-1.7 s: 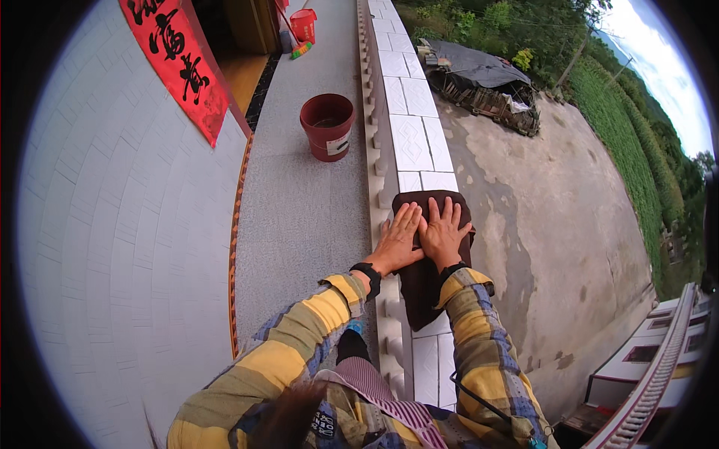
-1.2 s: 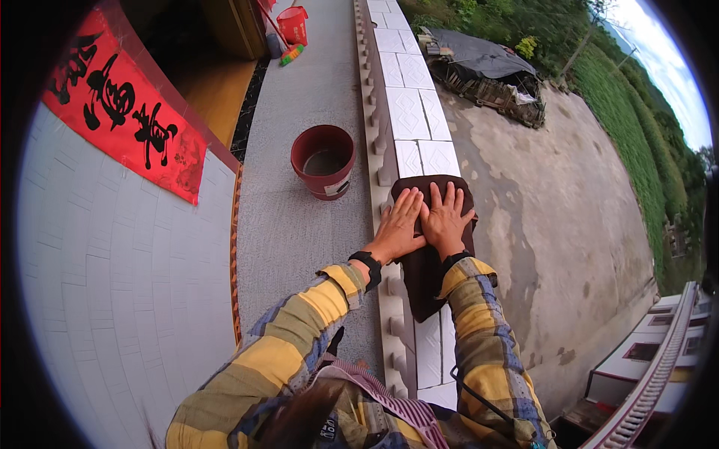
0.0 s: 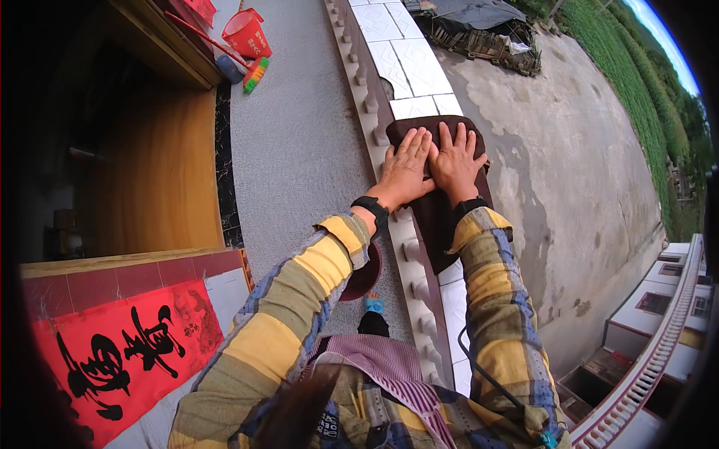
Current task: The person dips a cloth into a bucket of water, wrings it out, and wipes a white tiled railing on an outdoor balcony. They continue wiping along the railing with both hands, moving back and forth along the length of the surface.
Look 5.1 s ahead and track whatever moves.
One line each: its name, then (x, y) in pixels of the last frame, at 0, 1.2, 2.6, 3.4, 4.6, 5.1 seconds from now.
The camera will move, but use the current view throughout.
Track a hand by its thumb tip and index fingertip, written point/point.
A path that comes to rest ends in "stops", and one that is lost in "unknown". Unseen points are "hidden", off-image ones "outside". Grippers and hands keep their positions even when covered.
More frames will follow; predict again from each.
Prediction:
dark brown cloth: (439, 174) (448, 162) (382, 26) (396, 47) (389, 32) (377, 25)
left hand: (435, 183)/(428, 133) (424, 177)/(444, 139) (348, 7)/outside (386, 40)/(402, 26) (363, 10)/(374, 10) outside
right hand: (430, 144)/(445, 125) (446, 150)/(466, 140) (356, 0)/outside (362, 58)/(385, 54) (374, 58)/(383, 62) (363, 59)/(365, 67)

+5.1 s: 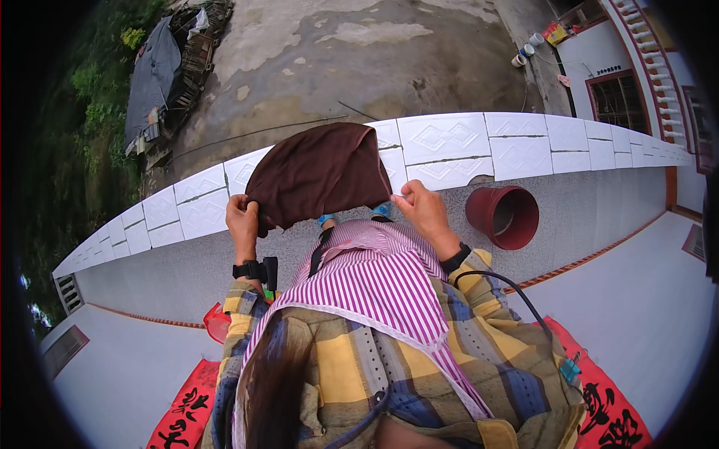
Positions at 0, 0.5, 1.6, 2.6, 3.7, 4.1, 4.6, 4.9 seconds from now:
dark brown cloth: (319, 175) (321, 175) (318, 173) (249, 196) (403, 144) (275, 162) (356, 133) (363, 130)
left hand: (251, 203)/(247, 200) (255, 201)/(250, 200) (266, 199)/(262, 192) (271, 256)/(267, 244) (337, 281)/(330, 273) (334, 292)/(327, 285) (357, 251)/(359, 252) (376, 200)/(381, 203)
right hand: (397, 198)/(407, 195) (423, 186)/(432, 186) (381, 177)/(392, 178) (247, 194)/(229, 184) (435, 175)/(411, 166) (285, 170)/(269, 168) (360, 148)/(355, 129) (368, 156)/(360, 140)

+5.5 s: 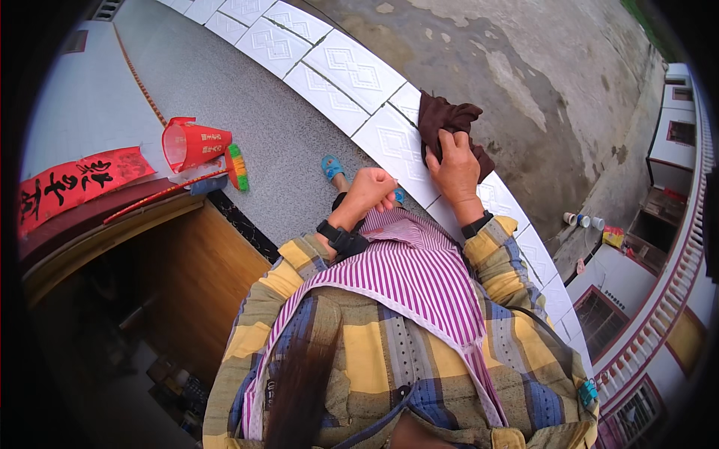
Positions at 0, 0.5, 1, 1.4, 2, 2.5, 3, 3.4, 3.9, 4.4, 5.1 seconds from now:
dark brown cloth: (451, 131) (450, 130) (449, 130) (451, 129) (450, 128) (450, 128) (451, 128) (449, 128) (399, 130) (392, 126) (260, 27)
left hand: (397, 182)/(395, 190) (397, 181)/(395, 189) (396, 181)/(394, 190) (395, 180)/(389, 191) (397, 183)/(392, 189) (395, 181)/(397, 189) (398, 179)/(396, 190) (365, 166)/(374, 179) (380, 175)/(370, 134) (370, 169)/(359, 136) (271, 171)/(259, 156)
right hand: (428, 151)/(439, 135) (428, 151)/(438, 134) (429, 151)/(438, 134) (429, 149)/(439, 132) (430, 151)/(440, 132) (430, 150)/(441, 131) (432, 149)/(441, 131) (437, 157)/(438, 140) (401, 157)/(376, 150) (366, 159)/(377, 118) (240, 40)/(252, 16)

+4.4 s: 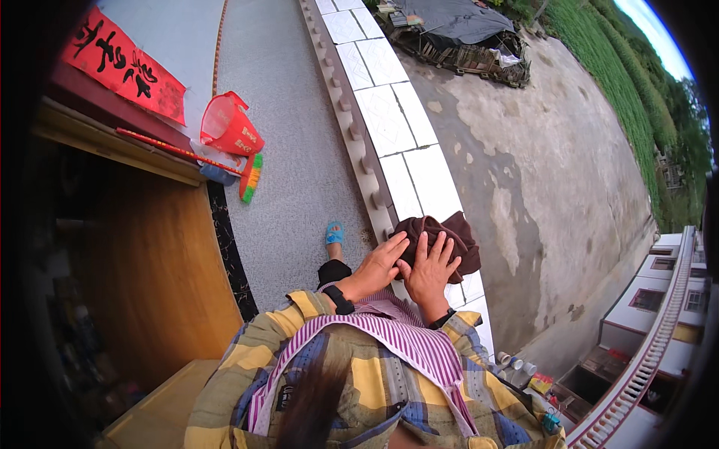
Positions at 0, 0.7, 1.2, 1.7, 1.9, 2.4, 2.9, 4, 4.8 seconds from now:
dark brown cloth: (435, 245) (376, 88) (397, 137) (388, 113) (374, 84) (352, 39) (337, 10) outside (343, 18)
left hand: (399, 268)/(407, 239) (316, 221)/(312, 200) (362, 189)/(361, 163) (377, 124)/(381, 101) (366, 89)/(371, 71) (348, 40)/(352, 25) (330, 11)/(333, 0) outside (333, 25)/(339, 14)
right hand: (400, 259)/(425, 232) (354, 86)/(375, 72) (381, 145)/(391, 126) (382, 115)/(386, 98) (371, 83)/(377, 71) (353, 35)/(359, 27) (335, 5)/(339, 1) outside (339, 24)/(346, 15)

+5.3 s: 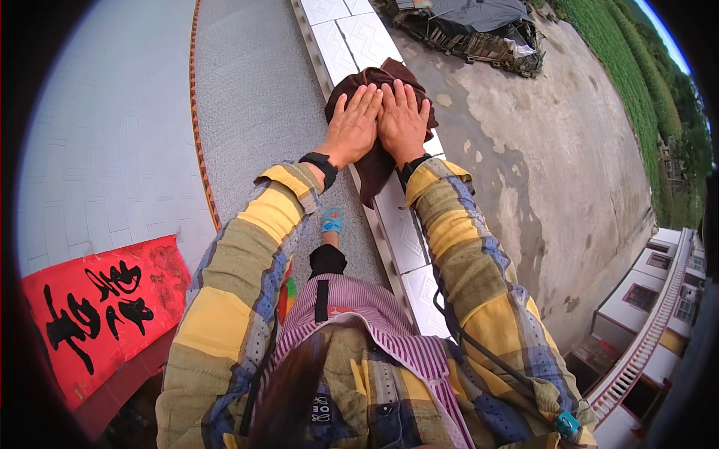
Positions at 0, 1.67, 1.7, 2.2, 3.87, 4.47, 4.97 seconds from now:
dark brown cloth: (380, 114) (338, 21) (336, 17) outside outside outside outside
left hand: (373, 122)/(380, 94) (334, 21)/(337, 3) (332, 17)/outside outside outside outside outside
right hand: (380, 108)/(387, 86) (339, 21)/(348, 6) (338, 17)/(347, 3) outside outside outside outside

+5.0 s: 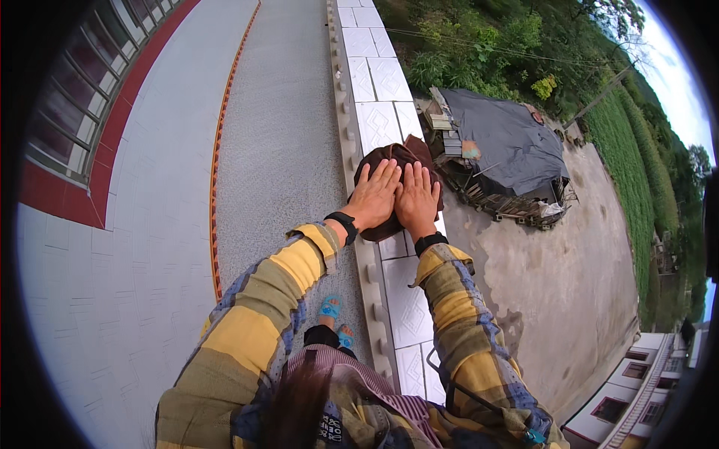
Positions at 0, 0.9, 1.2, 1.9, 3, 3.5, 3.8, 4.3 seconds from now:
dark brown cloth: (398, 183) (388, 142) (369, 73) (370, 60) (363, 42) (364, 41) (356, 17) (351, 2)
left hand: (392, 193)/(397, 168) (378, 147)/(384, 126) (370, 68)/(376, 54) (369, 58)/(375, 45) (361, 42)/(367, 31) (357, 45)/(368, 33) (352, 16)/(359, 9) outside
right hand: (399, 185)/(410, 165) (384, 143)/(397, 126) (376, 64)/(385, 55) (374, 57)/(385, 49) (364, 41)/(375, 33) (362, 48)/(374, 41) (355, 17)/(365, 11) outside

